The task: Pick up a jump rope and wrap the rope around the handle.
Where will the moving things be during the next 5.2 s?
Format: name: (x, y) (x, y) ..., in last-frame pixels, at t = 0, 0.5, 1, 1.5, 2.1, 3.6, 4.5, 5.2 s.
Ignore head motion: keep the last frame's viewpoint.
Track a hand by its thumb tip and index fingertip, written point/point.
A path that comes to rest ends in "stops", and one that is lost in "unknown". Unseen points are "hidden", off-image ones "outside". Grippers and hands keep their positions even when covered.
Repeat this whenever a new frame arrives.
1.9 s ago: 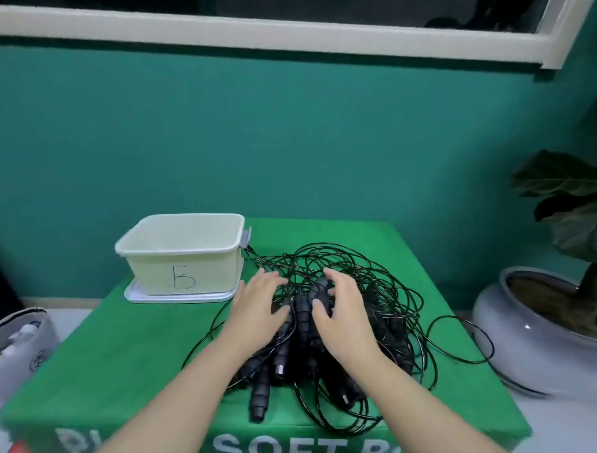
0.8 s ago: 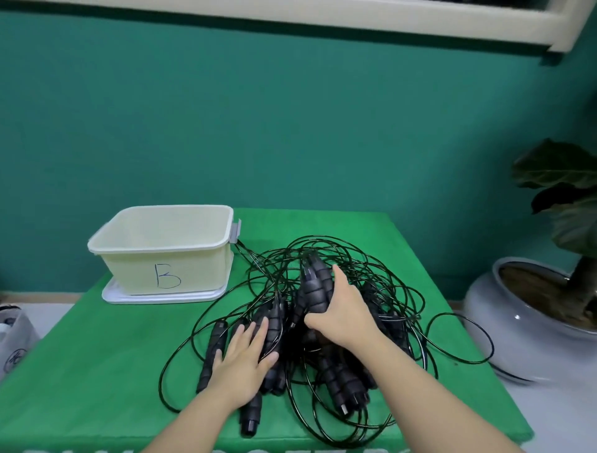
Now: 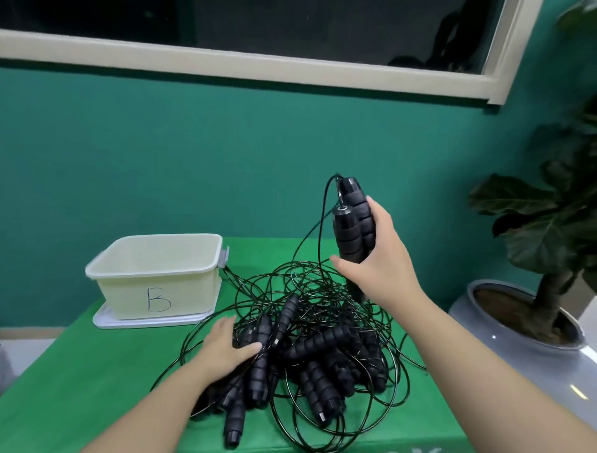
black jump rope with foam handles: (354, 227) (349, 222) (344, 247) (348, 261) (356, 275) (266, 427) outside outside
left hand: (260, 343)/(236, 312) (302, 274)/(255, 240) (246, 195)/(256, 183) (243, 291)/(231, 305) (258, 319)/(250, 326) (270, 414)/(244, 348) outside outside
right hand: (331, 260)/(360, 197) (335, 261)/(348, 188) (344, 277)/(350, 239) (335, 283)/(355, 264) (346, 298)/(362, 278) outside/(271, 388) outside outside/(283, 444)

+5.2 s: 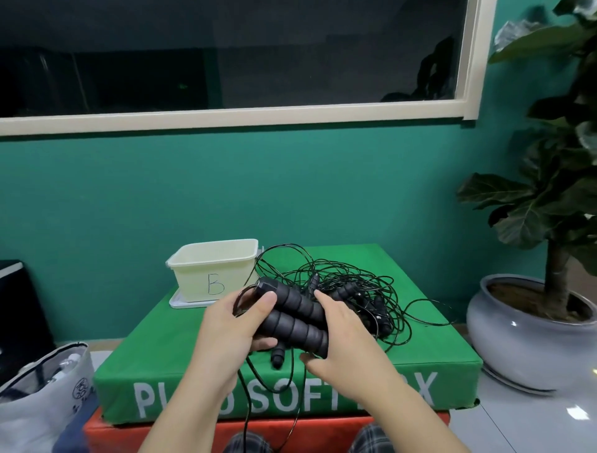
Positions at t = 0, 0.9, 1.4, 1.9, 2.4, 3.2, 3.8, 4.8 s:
black jump rope with foam handles: (292, 318) (329, 313) (382, 294) (409, 293) (403, 305) (316, 342) (310, 379) (279, 331)
left hand: (271, 294)/(275, 292) (319, 300)/(314, 292) (276, 297)/(280, 320) (325, 304)/(341, 283) (351, 345)/(371, 328) (273, 326)/(264, 347) (291, 335)/(306, 328) (269, 369)/(271, 392)
right hand: (301, 352)/(307, 290) (360, 318)/(348, 283) (410, 309)/(401, 286) (389, 285)/(382, 299) (379, 291)/(369, 303) (318, 371)/(310, 363) (349, 392)/(337, 365) (281, 367)/(293, 348)

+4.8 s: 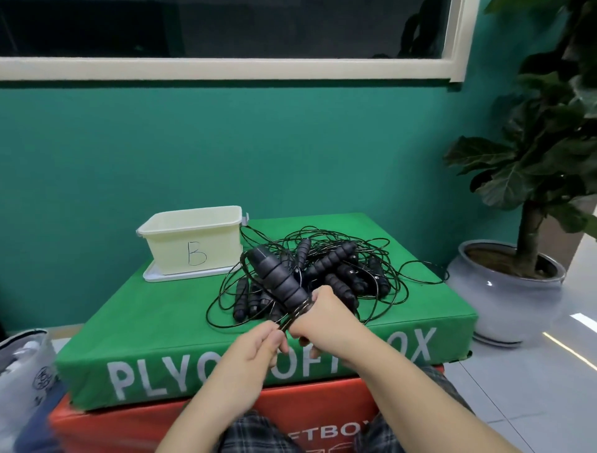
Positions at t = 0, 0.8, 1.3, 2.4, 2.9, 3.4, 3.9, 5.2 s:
black jump rope with foam handles: (285, 287) (273, 301) (275, 288) (263, 303) (283, 294) (278, 296) (270, 299) (280, 299)
left hand: (276, 328)/(281, 353) (273, 320)/(276, 342) (274, 321)/(285, 308) (273, 321)/(259, 357) (290, 328)/(301, 344) (272, 318)/(284, 324) (277, 320)/(260, 360) (275, 335)/(272, 368)
right hand: (289, 326)/(301, 305) (300, 289)/(297, 297) (280, 310)/(296, 270) (290, 306)/(277, 289) (296, 330)/(305, 273) (284, 325)/(288, 291) (300, 301)/(284, 275) (287, 330)/(294, 282)

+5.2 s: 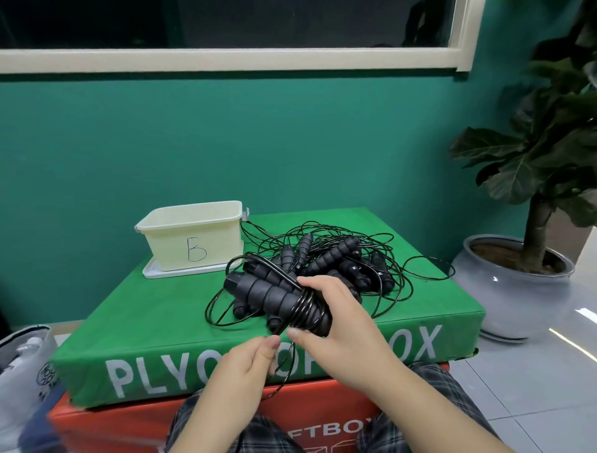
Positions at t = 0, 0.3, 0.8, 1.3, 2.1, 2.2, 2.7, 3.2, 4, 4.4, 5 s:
black jump rope with foam handles: (279, 297) (271, 299) (270, 307) (271, 297) (287, 297) (287, 299) (272, 301) (266, 308) (275, 309) (264, 327) (273, 303)
left hand: (273, 335)/(271, 369) (278, 333)/(281, 337) (268, 327)/(261, 359) (270, 324)/(279, 358) (285, 329)/(306, 325) (284, 334)/(306, 325) (269, 331)/(274, 328) (257, 330)/(254, 361) (272, 327)/(271, 357) (288, 335)/(281, 355) (277, 332)/(272, 356)
right hand: (286, 330)/(293, 279) (282, 336)/(284, 288) (282, 313)/(277, 299) (275, 331)/(282, 274) (286, 327)/(297, 288) (285, 330)/(292, 287) (275, 336)/(277, 300) (278, 327)/(270, 290) (274, 348)/(273, 274) (282, 371)/(266, 305) (279, 336)/(286, 274)

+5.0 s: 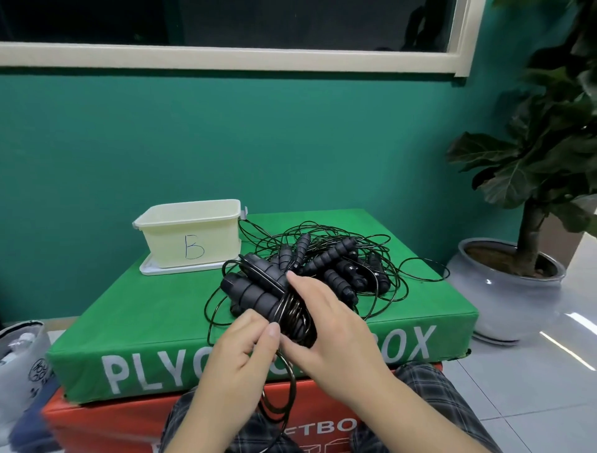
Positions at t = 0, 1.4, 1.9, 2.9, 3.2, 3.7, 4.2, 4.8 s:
black jump rope with foam handles: (272, 300) (299, 286) (279, 297) (270, 295) (275, 289) (297, 283) (295, 274) (273, 300)
left hand: (276, 328)/(270, 351) (278, 320)/(296, 327) (276, 333)/(284, 341) (274, 322)/(256, 352) (279, 313)/(278, 336) (280, 324)/(299, 314) (262, 319)/(280, 336) (269, 316)/(275, 308)
right hand: (277, 332)/(286, 272) (301, 314)/(301, 272) (292, 322)/(287, 281) (273, 342)/(287, 260) (280, 326)/(296, 250) (296, 309)/(297, 263) (301, 293)/(301, 256) (292, 293)/(276, 279)

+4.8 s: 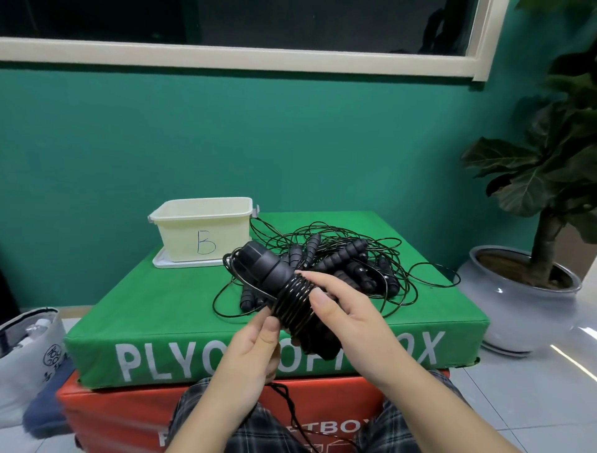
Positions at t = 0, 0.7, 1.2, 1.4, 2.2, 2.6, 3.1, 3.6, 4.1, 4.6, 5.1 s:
black jump rope with foam handles: (287, 296) (293, 295) (301, 288) (298, 290) (284, 301) (284, 301) (288, 301) (293, 299) (302, 300) (289, 295) (290, 306)
left hand: (284, 311)/(287, 304) (294, 314)/(307, 331) (293, 313)/(308, 325) (278, 312)/(288, 321) (272, 318)/(276, 349) (271, 305)/(269, 350) (289, 316)/(270, 361) (282, 317)/(288, 329) (295, 321)/(298, 326) (264, 319)/(275, 329) (273, 303)/(275, 342)
right hand: (307, 291)/(291, 276) (284, 340)/(299, 253) (295, 325)/(311, 273) (296, 319)/(303, 263) (307, 297)/(292, 273) (293, 306)/(285, 271) (282, 334)/(298, 260) (296, 333)/(300, 280) (300, 333)/(300, 293) (285, 330)/(290, 280) (296, 312)/(284, 270)

